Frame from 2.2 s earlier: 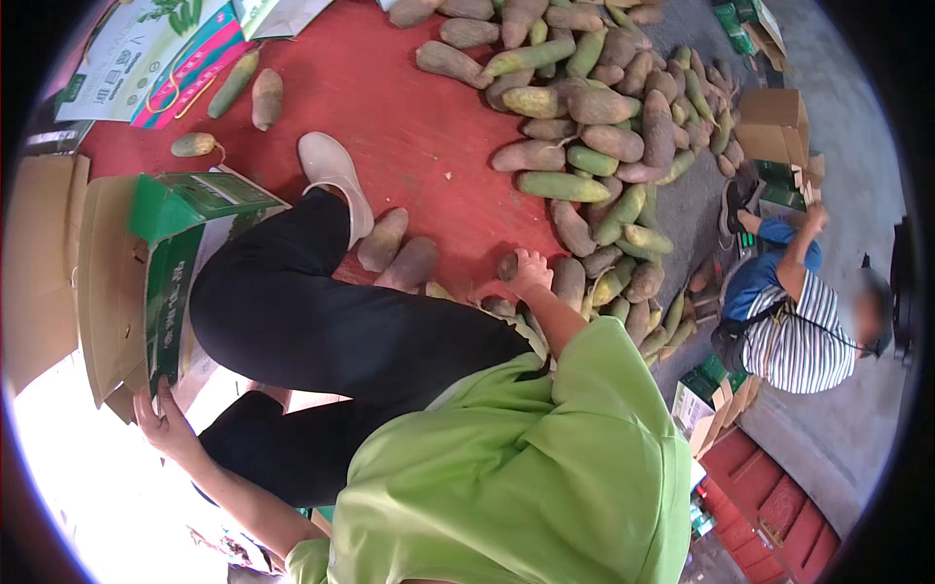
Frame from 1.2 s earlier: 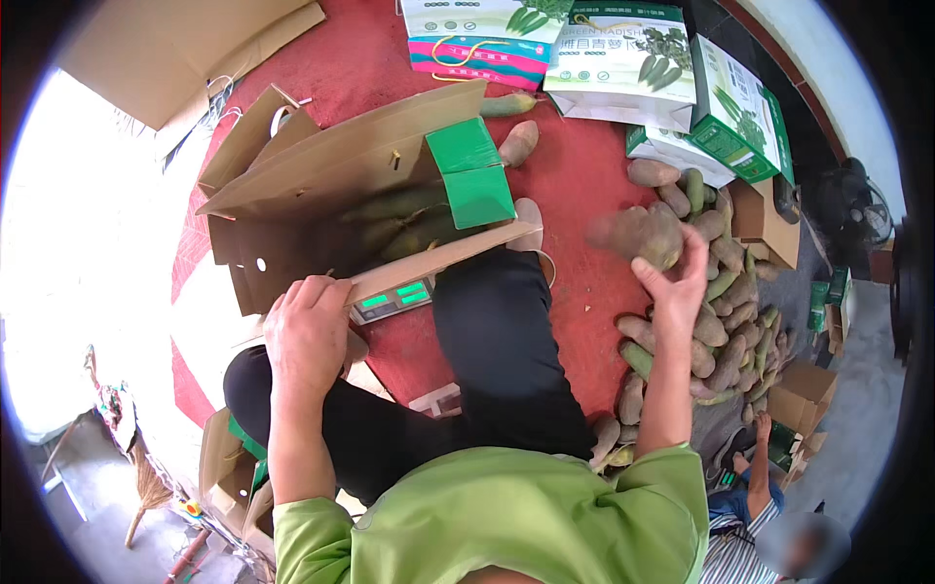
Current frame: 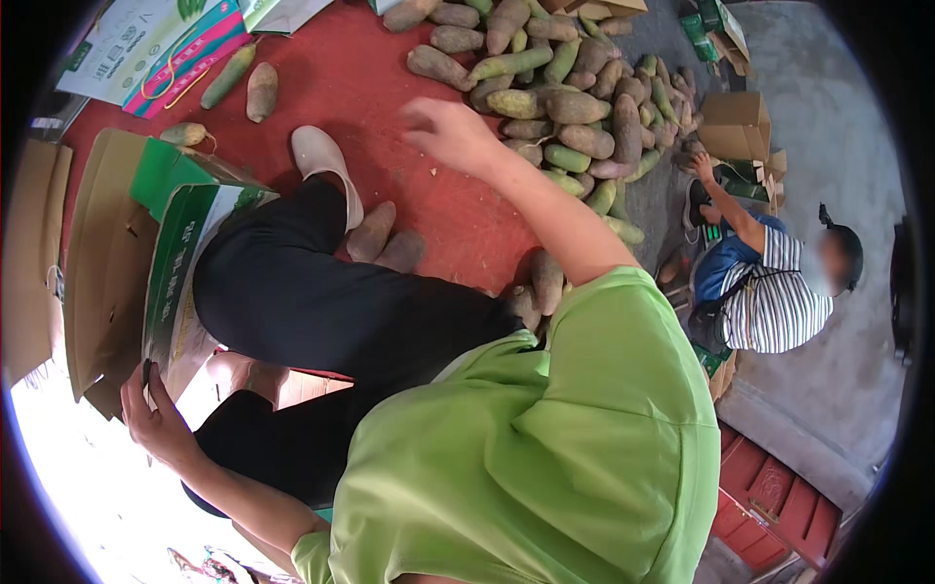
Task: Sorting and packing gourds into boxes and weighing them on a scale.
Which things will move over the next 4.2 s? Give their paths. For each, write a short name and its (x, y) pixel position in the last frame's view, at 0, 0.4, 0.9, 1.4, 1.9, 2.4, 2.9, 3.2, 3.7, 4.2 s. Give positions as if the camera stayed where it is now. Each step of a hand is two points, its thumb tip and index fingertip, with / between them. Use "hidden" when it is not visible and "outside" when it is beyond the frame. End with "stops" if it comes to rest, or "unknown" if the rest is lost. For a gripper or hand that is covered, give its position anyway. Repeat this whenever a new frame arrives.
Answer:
green cardboard gift box: (153, 263) (157, 259) (150, 255) (146, 254) (157, 266) (135, 290) (122, 315) (118, 324) (124, 294) (158, 261)
yellow-green gourd with a long root: hidden hidden (586, 273) (579, 275) (579, 273) (558, 293) (421, 46) (133, 167) hidden hidden
left hand: (149, 369)/(142, 360) (130, 380)/(126, 368) (126, 388)/(120, 369) (125, 392)/(118, 373) (134, 384)/(128, 369) (163, 378)/(152, 365) (179, 388)/(160, 372) (179, 388)/(156, 374) (164, 395)/(150, 373) (134, 390)/(127, 371)
right hand: (413, 140)/(408, 118) (538, 262)/(542, 253) (562, 295)/(574, 291) (555, 296)/(560, 291) (554, 290)/(557, 292) (553, 265)/(552, 264) outside unknown

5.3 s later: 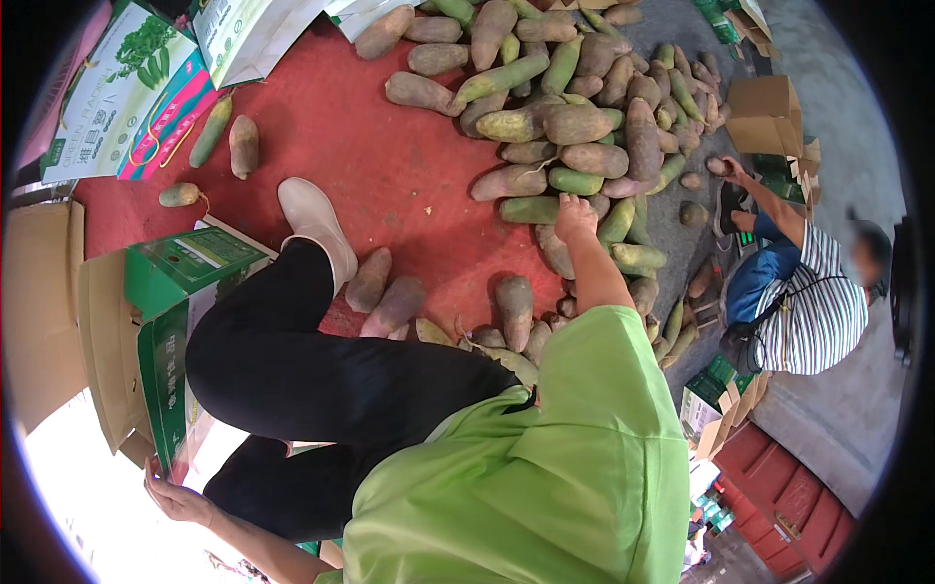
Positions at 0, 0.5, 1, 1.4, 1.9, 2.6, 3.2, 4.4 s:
green cardboard gift box: (161, 336) (164, 332) (159, 347) (132, 383) (131, 408) (147, 354) (152, 349) (178, 344)
smooth green gourd: (532, 210) (526, 217) (516, 234) (348, 191) (120, 407) hidden hidden hidden
left hand: (149, 480)/(147, 459) (149, 474)/(149, 456) (174, 468)/(167, 454) (193, 467)/(173, 460) (200, 470)/(175, 461) (173, 467)/(163, 450) (156, 462)/(149, 446) (158, 494)/(155, 474)
right hand: (564, 219)/(563, 196) (552, 239)/(557, 213) (520, 254)/(535, 237) (405, 226)/(410, 176) (152, 370)/(116, 347) (308, 241)/(306, 227) (473, 290)/(472, 285) (471, 100)/(465, 91)

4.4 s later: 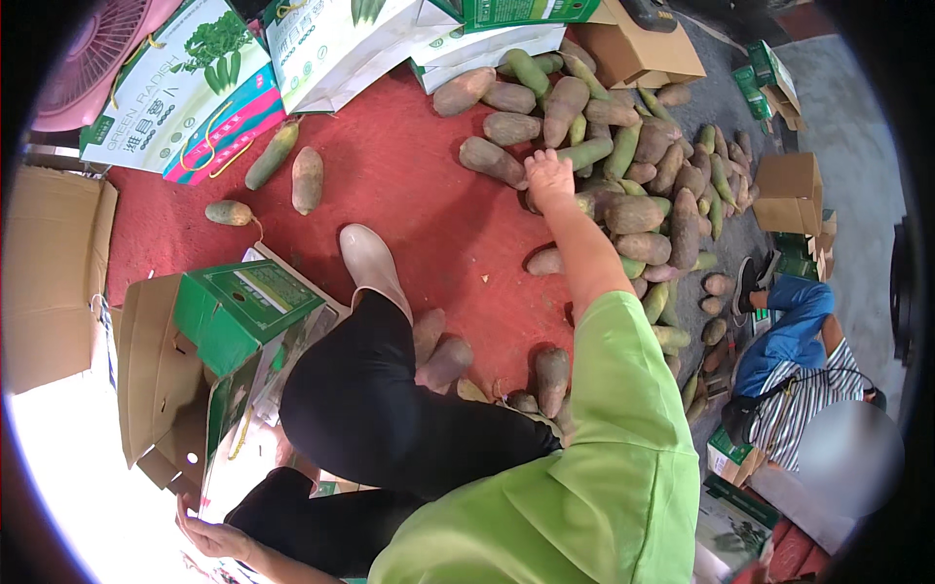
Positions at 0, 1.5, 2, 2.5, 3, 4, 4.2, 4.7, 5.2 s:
green cardboard gift box: (219, 372) (173, 436) (175, 412) (192, 389) (198, 385) (205, 403) (199, 425) (200, 406) (198, 377)
long green-brown gourd: (576, 156) (125, 319) hidden hidden hidden hidden hidden hidden hidden
left hand: (181, 518)/(178, 497) (221, 503)/(206, 492) (210, 501)/(201, 487) (193, 498)/(189, 482) (183, 498)/(178, 481) (183, 500)/(179, 481) (186, 503)/(183, 490) (184, 510)/(179, 493) (177, 506)/(173, 486)
right hand: (538, 176)/(533, 165) (101, 345)/(48, 282) (183, 437)/(174, 408) (438, 319)/(435, 312) (479, 355)/(478, 351) (561, 349)/(567, 338) (549, 342)/(553, 328) (498, 349)/(500, 341) (507, 347)/(509, 338)

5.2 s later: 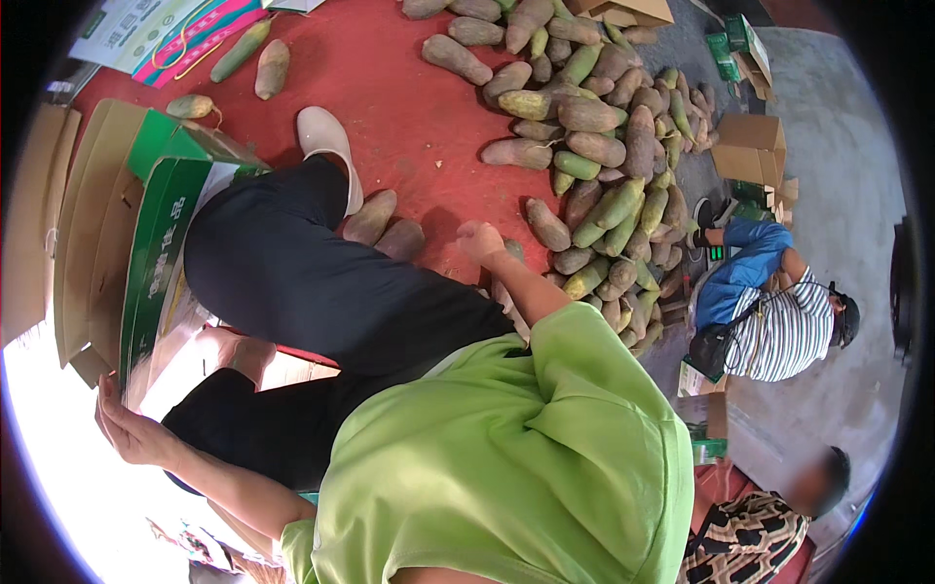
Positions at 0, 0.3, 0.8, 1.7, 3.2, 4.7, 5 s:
green cardboard gift box: (139, 241) (134, 248) (146, 254) (102, 303) (102, 320) (139, 247) (143, 254)
long green gourd with a yellow tip: (621, 203) (621, 203) (630, 207) (217, 81) hidden hidden hidden
left hand: (103, 401)/(101, 379) (102, 393)/(102, 373) (113, 376)/(112, 360) (149, 376)/(131, 368) (113, 391)/(106, 385) (101, 372)/(122, 349) (105, 369)/(127, 348)
right hand: (460, 240)/(461, 233) (548, 210)/(560, 200) (601, 209)/(612, 198) (433, 85)/(410, 56) (119, 87)/(120, 79) (183, 122)/(203, 114) (172, 130)/(195, 118)

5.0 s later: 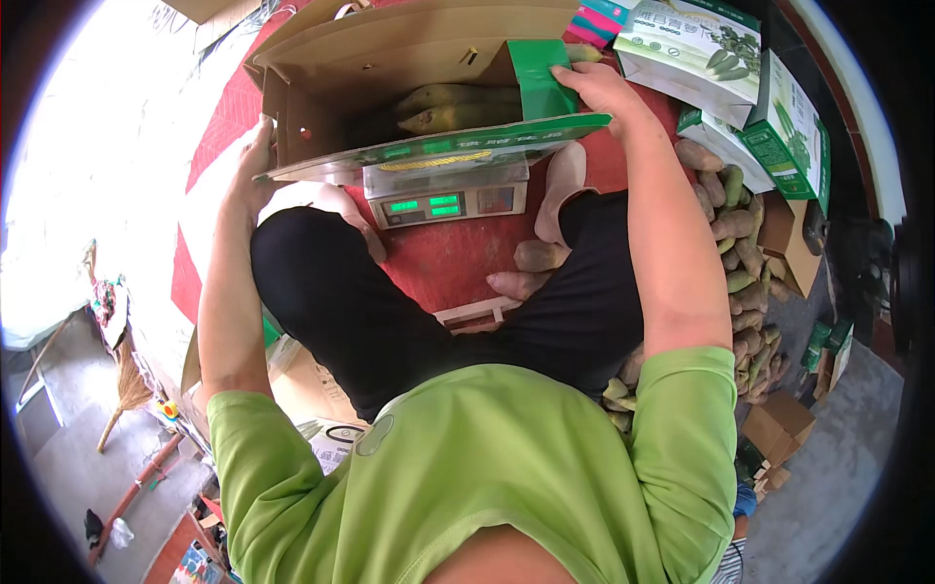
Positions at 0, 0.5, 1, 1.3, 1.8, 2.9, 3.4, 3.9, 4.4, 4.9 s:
green cardboard gift box: (424, 95) (414, 93) (451, 101) (437, 93) (431, 96) (422, 92) (426, 91) (318, 119) (190, 297) (286, 389)
green cardboard gift box: (223, 355) (223, 355) (223, 355) (232, 354) (230, 358) (276, 386) stops
left hand: (266, 113)/(299, 125) (263, 115)/(304, 125) (285, 258)/(275, 243) (293, 308)/(286, 301) (293, 310)/(287, 304) (257, 248)/(267, 245) (285, 123)/(306, 129) (217, 181)/(236, 179) (180, 345)/(182, 334) (223, 417)/(236, 408)
right hand: (552, 68)/(555, 74) (549, 64)/(553, 76) (563, 67)/(560, 77) (549, 73)/(553, 81) (540, 71)/(550, 77) (545, 70)/(552, 76) (539, 75)/(551, 85) (440, 35)/(450, 55) (203, 224)/(229, 196) (282, 355)/(303, 332)

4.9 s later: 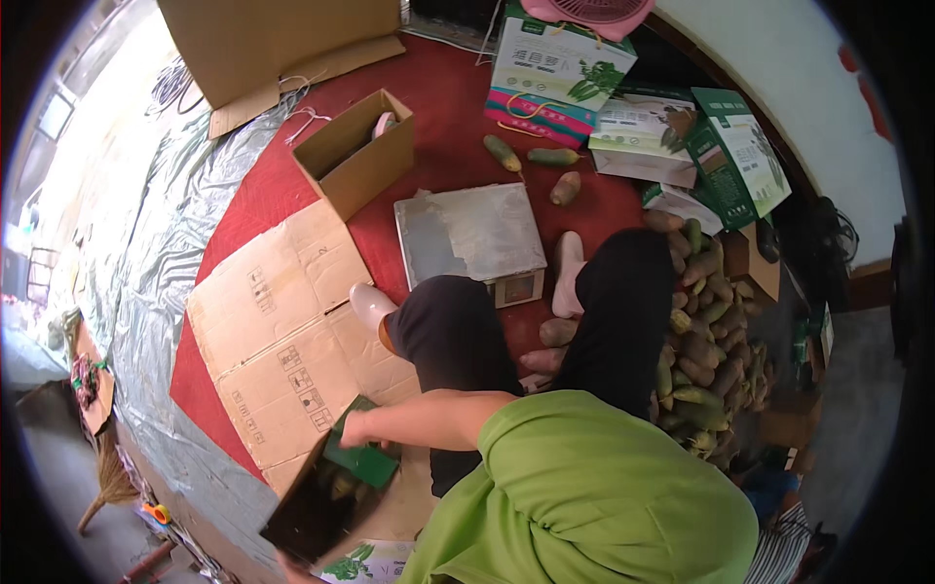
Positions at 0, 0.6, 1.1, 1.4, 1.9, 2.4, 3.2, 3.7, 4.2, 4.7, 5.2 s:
green cardboard gift box: (333, 489) (370, 476) hidden hidden hidden hidden hidden hidden hidden hidden hidden
green and white cardboard gift box: (735, 156) (735, 156) (735, 156) (730, 160) (728, 164) (736, 140) (488, 192) (498, 203) (514, 196) (549, 185) (563, 193)
left hand: (251, 524)/(266, 514) (190, 471)/(194, 453) (485, 231)/(495, 209) (522, 245)/(526, 227) (525, 245)/(519, 229) (515, 235)/(511, 221) (471, 237)/(470, 235) (504, 271)/(512, 254) (472, 257)/(482, 240) (462, 244)/(470, 231) (451, 250)/(461, 237)
right hand: (334, 451)/(350, 429) (295, 279)/(290, 274) (649, 144)/(661, 133) (676, 126)/(688, 114) (691, 132)/(704, 122) (797, 134)/(796, 126) (586, 136)/(578, 140) (564, 202)/(578, 149) (600, 165)/(592, 148) (617, 326)/(620, 318) (614, 393)/(616, 383)

